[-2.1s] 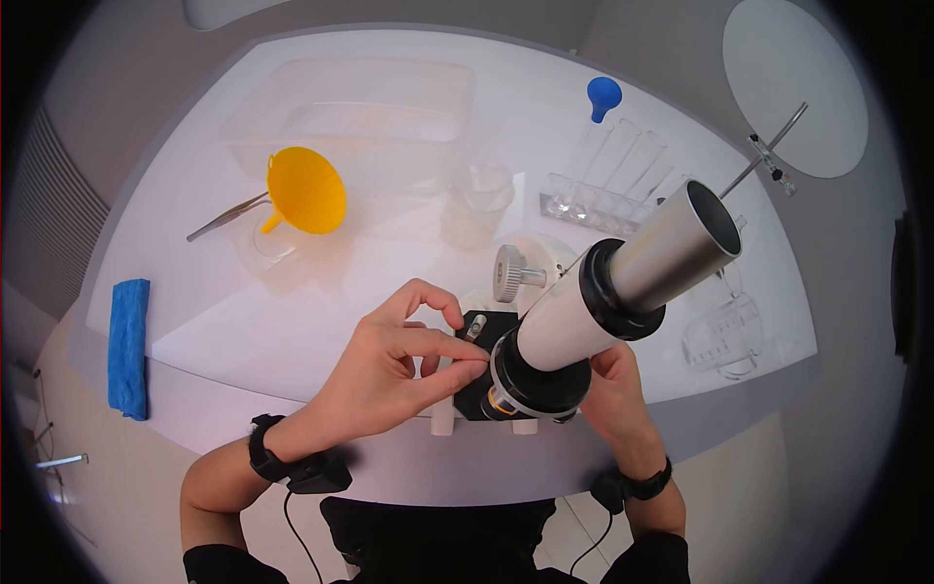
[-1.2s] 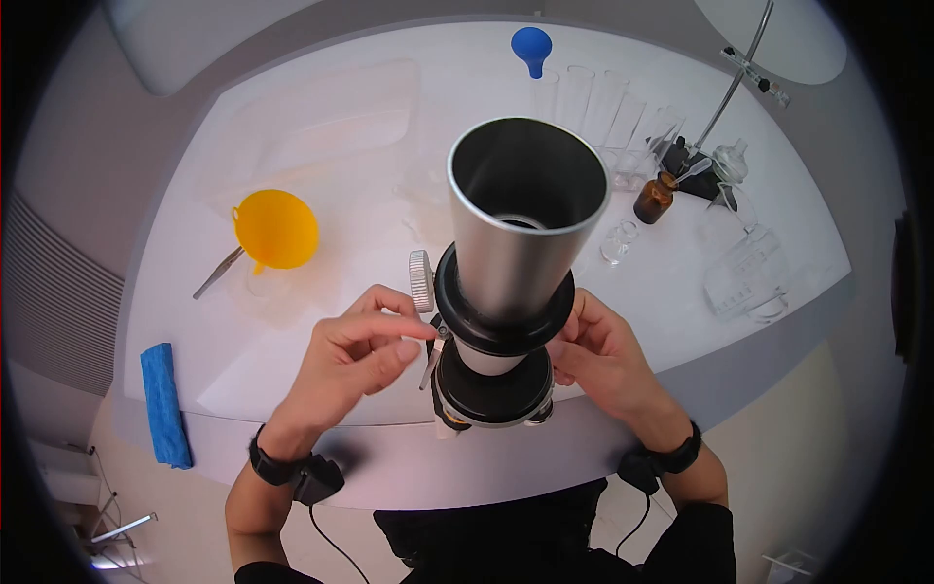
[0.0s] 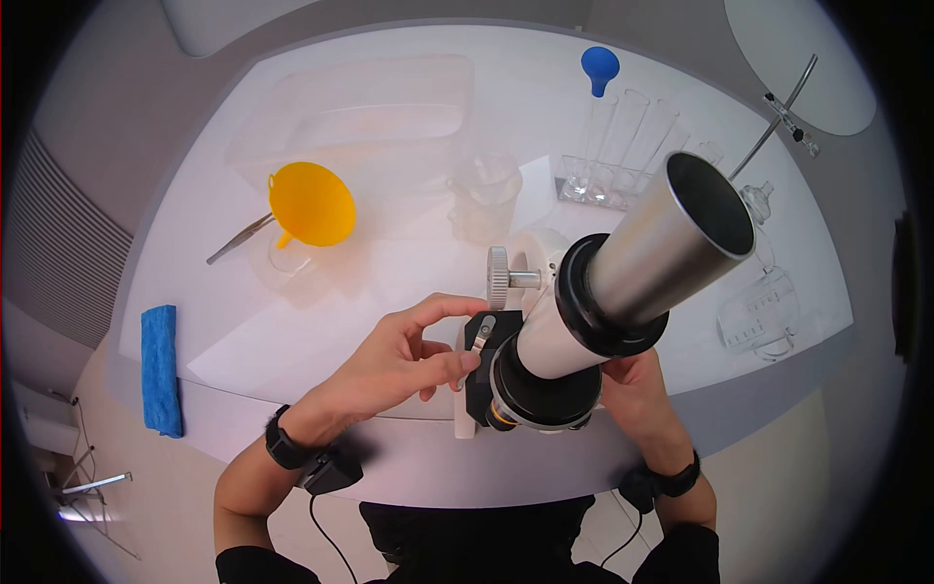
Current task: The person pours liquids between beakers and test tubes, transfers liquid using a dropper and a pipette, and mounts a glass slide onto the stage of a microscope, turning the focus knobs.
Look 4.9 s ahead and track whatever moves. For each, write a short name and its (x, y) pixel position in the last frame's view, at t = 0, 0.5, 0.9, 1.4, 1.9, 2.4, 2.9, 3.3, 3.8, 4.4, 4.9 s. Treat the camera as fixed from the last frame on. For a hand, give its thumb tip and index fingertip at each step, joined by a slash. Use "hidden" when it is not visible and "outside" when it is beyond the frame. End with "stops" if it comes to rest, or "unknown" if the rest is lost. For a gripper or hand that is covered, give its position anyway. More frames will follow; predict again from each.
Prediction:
white and black microscope: (562, 330) (566, 326) (562, 323) (557, 336) (546, 351) (561, 336) (556, 335) (550, 338) (549, 339) (557, 337) (549, 339)
left hand: (472, 362)/(486, 313) (476, 352)/(487, 310) (465, 343)/(479, 307) (464, 373)/(475, 303) stops
right hand: (568, 372)/(598, 350) (575, 365)/(595, 349) (632, 303)/(623, 298) (636, 298)/(602, 254) (602, 322)/(597, 276) (607, 311)/(591, 272) (602, 327)/(596, 265) (599, 327)/(603, 261) (597, 320)/(612, 257) stops

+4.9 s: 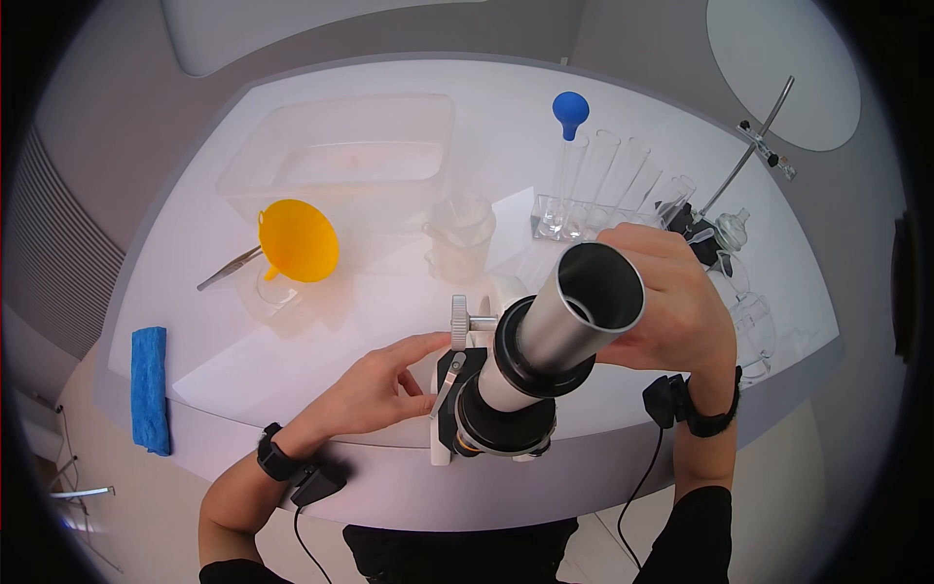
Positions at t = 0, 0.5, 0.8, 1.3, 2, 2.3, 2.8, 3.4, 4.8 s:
left hand: (436, 404)/(450, 341) (437, 403)/(450, 341) (436, 404)/(450, 342) (438, 403)/(452, 339) (438, 403)/(452, 340) (437, 404)/(450, 340) (439, 404)/(453, 335) (440, 416)/(447, 377) (441, 417)/(435, 385)
right hand: (557, 354)/(573, 302) (565, 335)/(574, 307) (574, 321)/(581, 310) (556, 333)/(572, 300) (557, 339)/(574, 302) (557, 341)/(575, 303) (576, 431)/(568, 364) (555, 434)/(526, 398) (557, 422)/(559, 379)

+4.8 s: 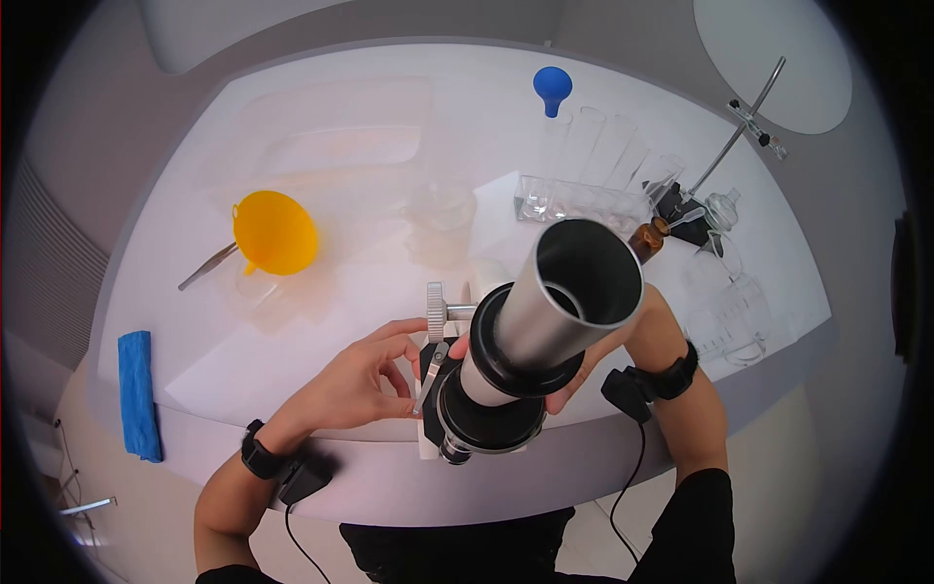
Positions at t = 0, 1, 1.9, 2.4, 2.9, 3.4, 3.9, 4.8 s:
left hand: (425, 410)/(416, 378) (412, 407)/(414, 375) (422, 407)/(422, 368) (421, 408)/(420, 370) (419, 406)/(420, 372) (419, 405)/(419, 372) (423, 407)/(419, 373) (422, 415)/(430, 393)
right hand: (542, 415)/(544, 368) (567, 307)/(546, 261) (559, 323)/(547, 294) (552, 327)/(542, 291) (553, 334)/(549, 297) (554, 335)/(550, 294) (560, 395)/(523, 348) (540, 428)/(572, 396)

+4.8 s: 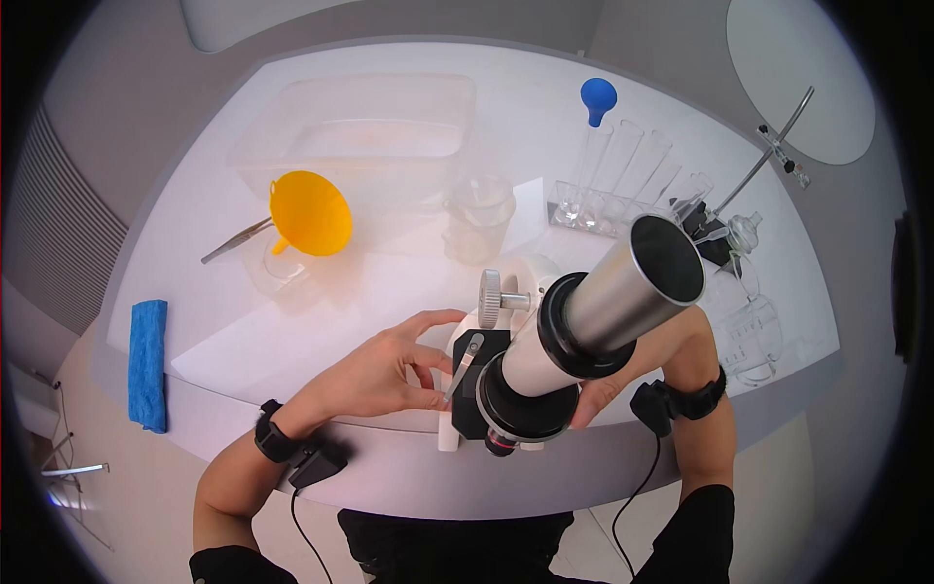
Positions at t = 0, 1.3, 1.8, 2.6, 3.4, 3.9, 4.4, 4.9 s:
left hand: (445, 407)/(454, 386) (445, 402)/(458, 384) (443, 402)/(454, 384) (444, 404)/(456, 384) (444, 404)/(457, 384) (447, 410)/(455, 386) (441, 403)/(455, 384) (455, 424)/(464, 297)
right hand: (570, 423)/(599, 395) (569, 424)/(604, 398) (592, 359)/(565, 305) (586, 364)/(567, 313) (584, 367)/(575, 318) (588, 383)/(594, 342) (590, 392)/(609, 358) (573, 437)/(584, 394)

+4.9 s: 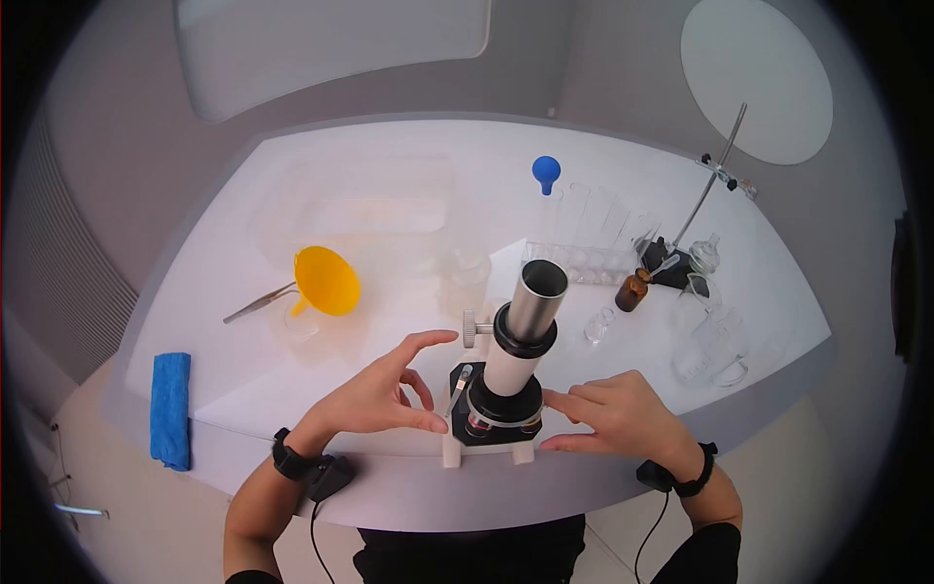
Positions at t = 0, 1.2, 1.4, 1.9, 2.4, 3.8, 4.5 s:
white and black microscope: (509, 365) (524, 373) (523, 368) (529, 370) stops
left hand: (449, 433)/(451, 339) (437, 419)/(481, 370) (427, 418)/(474, 368) (437, 422)/(481, 369) (448, 431)/(487, 375) (450, 426)/(474, 375) (450, 437)/(474, 368)
right hand: (549, 440)/(552, 402) (547, 450)/(553, 431) (543, 446)/(544, 430) (552, 454)/(544, 429) (639, 409)/(641, 385) (569, 353)/(580, 337) (679, 286)/(680, 295)

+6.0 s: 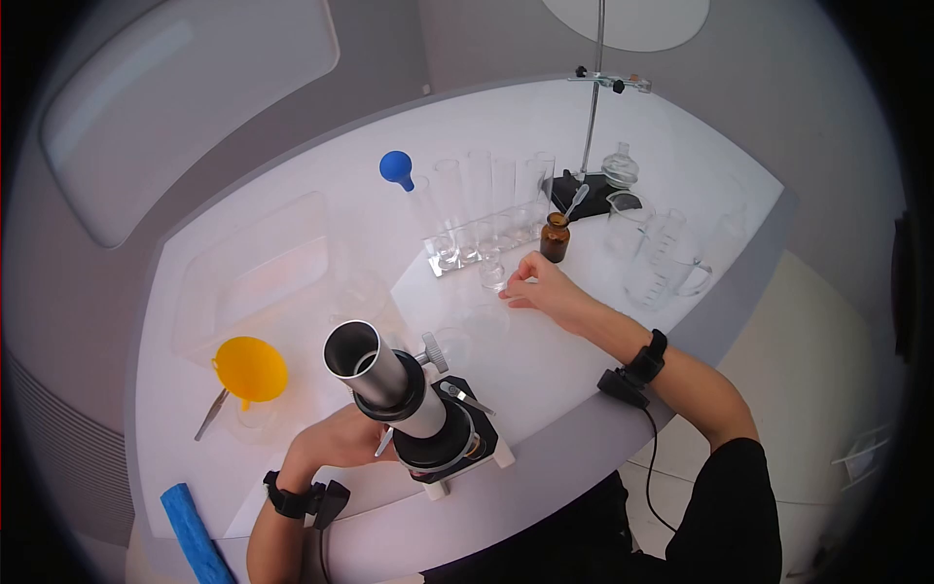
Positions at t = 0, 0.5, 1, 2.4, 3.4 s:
white and black microscope: (417, 410) (415, 409) (416, 411) hidden (372, 453)
right hand: (506, 286)/(518, 279) (491, 338)/(503, 315) (494, 340)/(502, 320) (578, 190)/(572, 186) (579, 196)/(572, 196)

